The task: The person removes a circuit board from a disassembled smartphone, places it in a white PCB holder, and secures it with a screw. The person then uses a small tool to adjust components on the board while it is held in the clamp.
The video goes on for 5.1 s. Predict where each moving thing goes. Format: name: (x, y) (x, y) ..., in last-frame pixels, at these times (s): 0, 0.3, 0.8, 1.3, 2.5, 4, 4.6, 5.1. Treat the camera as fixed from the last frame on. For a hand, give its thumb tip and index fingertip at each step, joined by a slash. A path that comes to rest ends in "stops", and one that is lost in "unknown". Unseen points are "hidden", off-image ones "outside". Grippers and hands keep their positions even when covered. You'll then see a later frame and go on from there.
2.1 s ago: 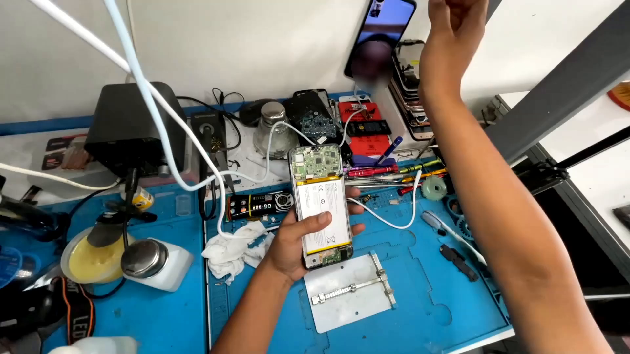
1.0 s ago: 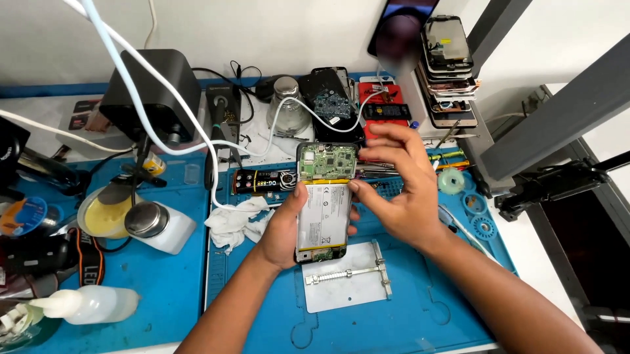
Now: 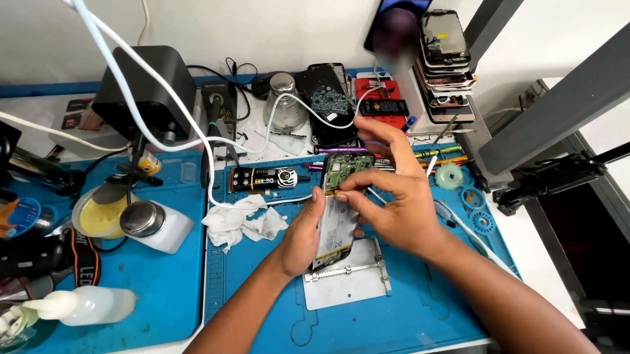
opened smartphone with white battery: (338, 213) (339, 213) (337, 211) (340, 217) (331, 209) (290, 185) (278, 182) (286, 179)
green circuit board: (348, 167) (349, 167) (346, 167) (350, 171) (336, 164) (367, 195) (353, 164) (344, 178)
left hand: (318, 192)/(366, 202) (321, 191)/(367, 206) (315, 192)/(366, 204) (324, 203)/(361, 203) (297, 192)/(355, 188) (295, 176)/(304, 157) (287, 182)/(275, 151) (282, 170)/(242, 147)
right hand: (333, 187)/(339, 184) (337, 188)/(347, 186) (333, 189)/(342, 183) (335, 189)/(343, 186) (345, 180)/(361, 144) (388, 174)/(390, 191) (362, 178)/(372, 149) (362, 171)/(367, 151)

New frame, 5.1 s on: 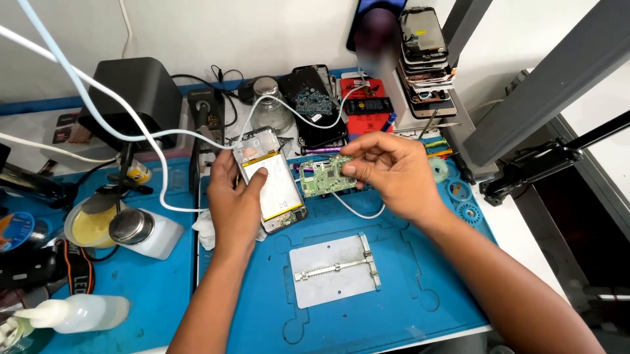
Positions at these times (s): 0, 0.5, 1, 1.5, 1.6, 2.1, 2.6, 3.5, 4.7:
green circuit board: (326, 176) (314, 183) (315, 186) (316, 186) (315, 187) (316, 185) (311, 184) (329, 182) (324, 167)
left hand: (267, 171)/(228, 151) (307, 191)/(305, 189) (307, 194)/(308, 195) (309, 195)/(309, 195) (306, 196)/(308, 196) (307, 196)/(309, 197) (298, 188)/(295, 161) (304, 193)/(309, 185) (290, 196)/(273, 155)
right hand: (343, 169)/(347, 149) (338, 176)/(334, 159) (338, 179)/(331, 176) (335, 176)/(327, 176) (335, 178)/(325, 177) (336, 177)/(326, 178) (329, 177)/(319, 169) (346, 169)/(344, 166) (349, 161)/(349, 128)

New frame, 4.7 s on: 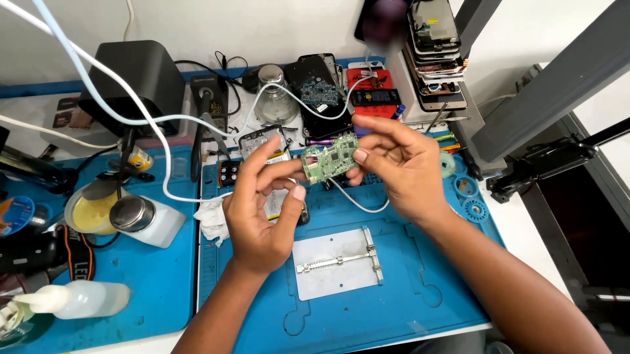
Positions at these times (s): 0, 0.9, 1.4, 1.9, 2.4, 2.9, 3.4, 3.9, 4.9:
green circuit board: (330, 159) (349, 143) (347, 143) (409, 143) (437, 137) (457, 147) (449, 146) (398, 152) (348, 174)
white PCB holder with spring clamp: (337, 263) (352, 259) (348, 267) (352, 243) (342, 225) (340, 223) (333, 215) (333, 212) (340, 212)
left hand: (295, 188)/(278, 145) (349, 310)/(349, 231) (350, 306)/(343, 241) (365, 253)/(349, 211) (356, 227)/(332, 199) (354, 223)/(329, 196) (346, 214)/(320, 184) (345, 212)/(318, 179) (331, 226)/(330, 170)
right hand: (356, 154)/(357, 119) (371, 135)/(376, 116) (370, 136)/(374, 118) (398, 128)/(379, 124) (409, 136)/(394, 116) (421, 143)/(411, 122) (420, 137)/(404, 119) (389, 135)/(379, 127) (359, 146)/(347, 139)

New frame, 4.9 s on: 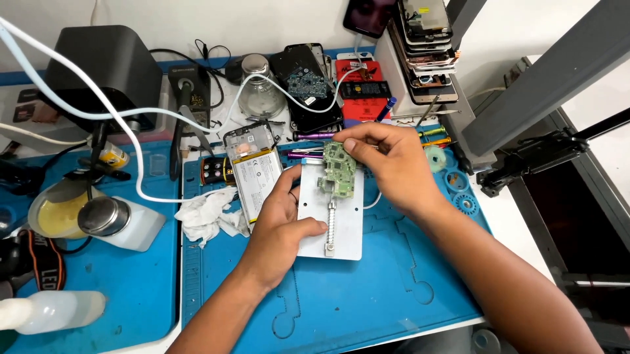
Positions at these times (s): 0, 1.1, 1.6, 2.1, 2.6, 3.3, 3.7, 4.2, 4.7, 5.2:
green circuit board: (339, 170) (337, 171) (337, 171) (338, 171) (335, 173) (326, 177) (324, 177) (322, 176) (316, 171) (328, 198)
left hand: (321, 225)/(319, 166) (325, 220)/(303, 145) (327, 221)/(305, 144) (324, 215)/(303, 139) (325, 207)/(299, 142) (319, 206)/(307, 144) (321, 206)/(311, 145) (318, 208)/(311, 152) (317, 200)/(299, 144) (303, 228)/(301, 173)
right hand: (350, 140)/(337, 134) (347, 139)/(337, 135) (346, 139)/(337, 137) (348, 139)/(339, 137) (342, 144)/(333, 137) (335, 159)/(325, 142) (332, 164)/(319, 146) (328, 171)/(323, 134) (320, 192)/(321, 138) (340, 209)/(342, 174)

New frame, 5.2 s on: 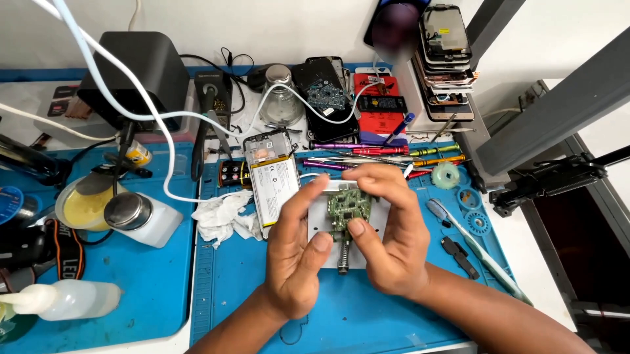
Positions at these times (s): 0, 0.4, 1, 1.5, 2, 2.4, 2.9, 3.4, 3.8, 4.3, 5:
green circuit board: (348, 209) (341, 284) (347, 287) (348, 312) (355, 319) (339, 253) (339, 259) (354, 285) (350, 255) (335, 224) (336, 229)
white PCB holder with spring clamp: (340, 228) (349, 265) (352, 267) (345, 286) (351, 290) (349, 235) (331, 244) (358, 265) (342, 244) (329, 243) (333, 257)
left hand: (321, 237)/(321, 184) (323, 305)/(335, 250) (321, 267)/(346, 257) (346, 318)/(350, 265) (347, 324)/(352, 268) (328, 265)/(346, 242) (324, 272)/(342, 236) (343, 287)/(358, 269) (332, 256)/(346, 241) (320, 209)/(332, 200) (322, 211)/(338, 204)
right hand: (358, 221)/(362, 187) (359, 285)/(372, 279) (370, 288)/(363, 280) (368, 311)/(365, 306) (375, 327)/(392, 293) (356, 253)/(354, 243) (355, 259)/(357, 251) (375, 292)/(390, 275) (363, 262)/(378, 242) (347, 236)/(348, 207) (348, 237)/(349, 205)

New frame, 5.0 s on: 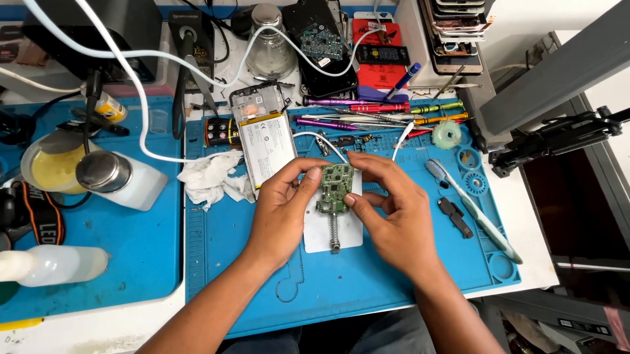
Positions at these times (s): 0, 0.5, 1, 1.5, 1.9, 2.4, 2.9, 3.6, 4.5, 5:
green circuit board: (336, 188) (345, 199) (359, 215) (361, 230) (362, 236) (360, 236) (358, 237) stops
white PCB holder with spring clamp: (333, 216) (340, 224) (348, 206) (350, 215) (353, 222) (364, 218) (361, 220) stops
left hand: (321, 168)/(338, 161) (330, 191)/(340, 174) (340, 221)/(347, 203) (338, 232)/(355, 210) (346, 236)/(360, 211) (345, 235)/(363, 233) (347, 238)/(361, 233) (342, 237)/(354, 237) (341, 239)/(355, 234) (339, 236)/(353, 232)
right hand: (348, 196)/(350, 162) (357, 208)/(361, 173) (368, 225)/(383, 207) (386, 225)/(381, 228) (382, 235)/(378, 238) (382, 231)/(379, 237) (377, 231)/(372, 236) stops

